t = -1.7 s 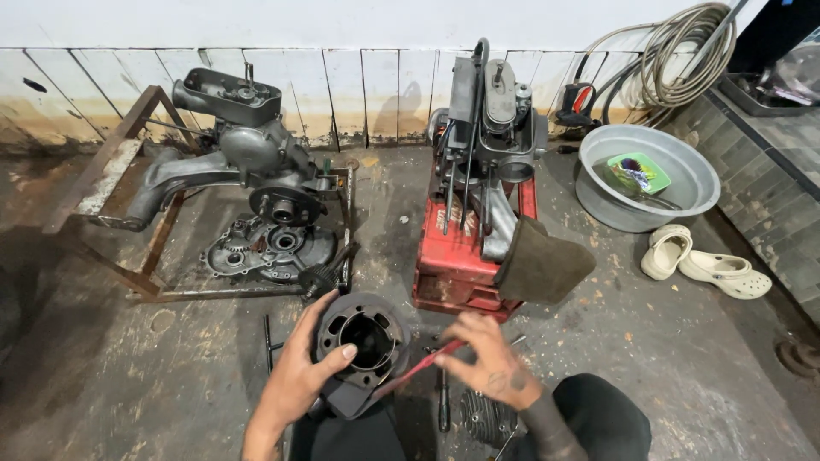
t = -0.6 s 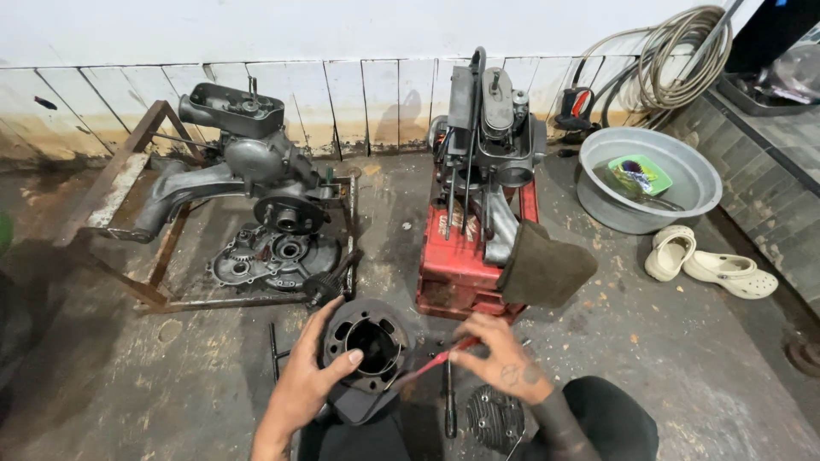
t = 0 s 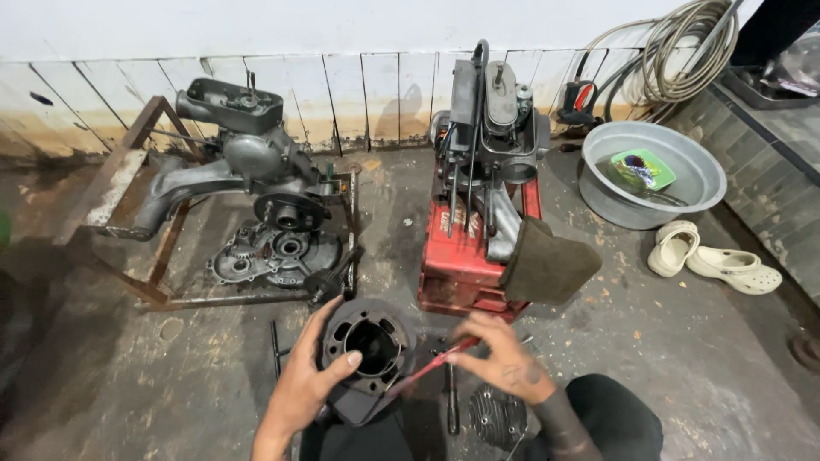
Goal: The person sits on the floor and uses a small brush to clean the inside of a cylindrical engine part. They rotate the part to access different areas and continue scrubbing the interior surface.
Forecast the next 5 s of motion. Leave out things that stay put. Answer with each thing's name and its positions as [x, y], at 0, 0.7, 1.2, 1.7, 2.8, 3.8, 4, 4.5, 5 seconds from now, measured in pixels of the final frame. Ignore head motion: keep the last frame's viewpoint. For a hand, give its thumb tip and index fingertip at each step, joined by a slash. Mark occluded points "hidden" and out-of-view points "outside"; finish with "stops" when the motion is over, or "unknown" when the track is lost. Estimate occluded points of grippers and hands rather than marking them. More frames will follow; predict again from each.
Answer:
small red-handled brush: [429, 366] [427, 369] [444, 352] [427, 369] [428, 370] [441, 355] [421, 374] [443, 351] [430, 369]
right hand: [448, 363]/[450, 345] [447, 366]/[456, 352] [461, 354]/[468, 336] [446, 363]/[453, 348] [446, 367]/[454, 348] [458, 354]/[464, 335] [444, 366]/[450, 347] [460, 352]/[468, 334] [447, 362]/[456, 353]

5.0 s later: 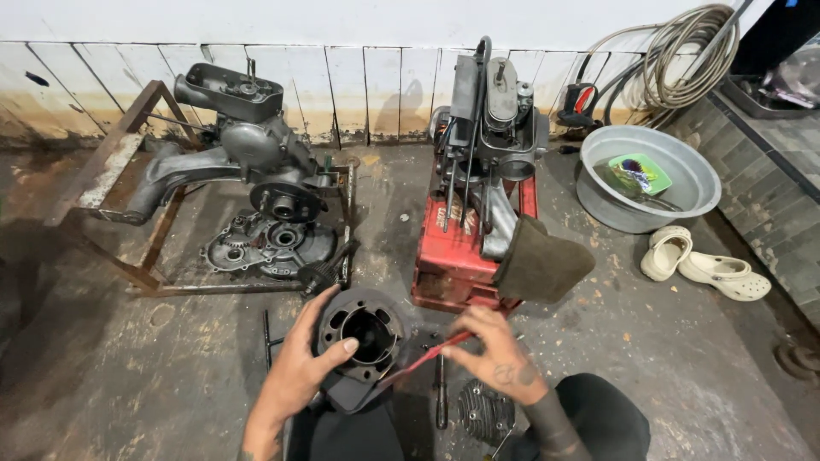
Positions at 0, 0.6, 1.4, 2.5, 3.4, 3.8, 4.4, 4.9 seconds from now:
dark finned engine cylinder: [363, 343] [360, 343] [363, 347] [361, 345] [360, 346] [361, 347] [356, 349] [340, 358]
small red-handled brush: [427, 357] [440, 341] [428, 358] [420, 362] [429, 353] [439, 344] [429, 352] [444, 322]
left hand: [350, 348]/[338, 290] [348, 348]/[336, 288] [349, 350]/[337, 292] [349, 350]/[336, 290] [348, 352]/[335, 291] [349, 351]/[337, 292] [344, 352]/[334, 291] [314, 368]/[320, 299]
right hand: [444, 351]/[452, 343] [456, 343]/[464, 328] [448, 354]/[455, 340] [440, 356]/[450, 340] [446, 352]/[457, 334] [454, 346]/[464, 328] [448, 348]/[457, 334] [465, 327]/[467, 318]

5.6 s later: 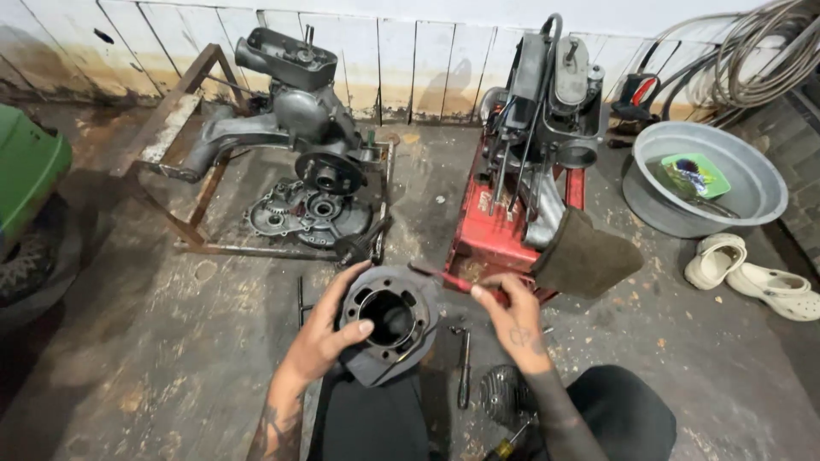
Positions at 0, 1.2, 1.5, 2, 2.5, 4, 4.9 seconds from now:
dark finned engine cylinder: [387, 323] [387, 339] [388, 345] [404, 352] [439, 375] [655, 299] [574, 275]
small red-handled brush: [455, 282] [464, 401] hidden hidden hidden hidden hidden
black engine cable: [536, 115] [536, 115] [536, 115] [536, 115] [536, 115] [541, 105] [479, 57]
left hand: [367, 333]/[367, 267] [363, 352]/[361, 283] [359, 361]/[361, 279] [375, 374]/[383, 294] [350, 369]/[376, 327] [532, 176]/[501, 162] [435, 141]/[428, 126]
right hand: [475, 295]/[478, 288] [450, 343]/[451, 329] [437, 349]/[435, 331] [461, 358]/[457, 333] [525, 431]/[506, 345] [723, 330]/[691, 288] [629, 296]/[607, 267]

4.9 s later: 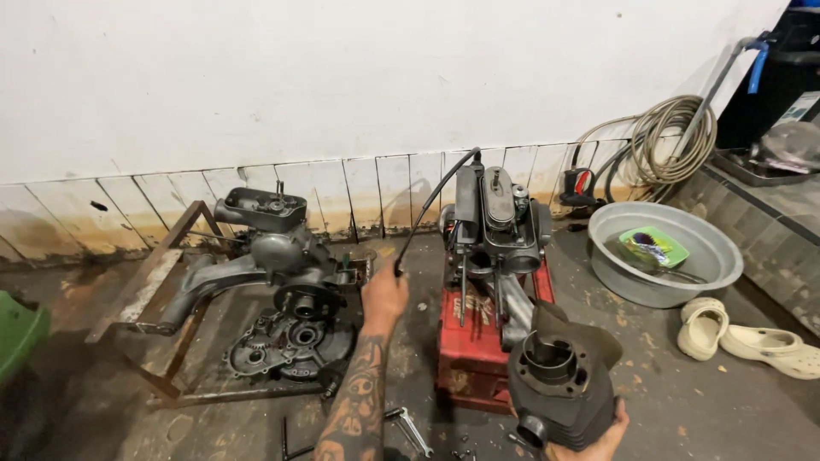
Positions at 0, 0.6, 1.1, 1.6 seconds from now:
dark finned engine cylinder: [561, 384] [566, 380] [562, 378] [534, 414]
left hand: [402, 274]/[394, 261] [477, 336]/[441, 295] [549, 405]/[524, 368] [502, 421]/[511, 378]
right hand: [619, 401]/[590, 371] [627, 398]/[592, 367] [617, 407]/[588, 371] [620, 447]/[588, 414]

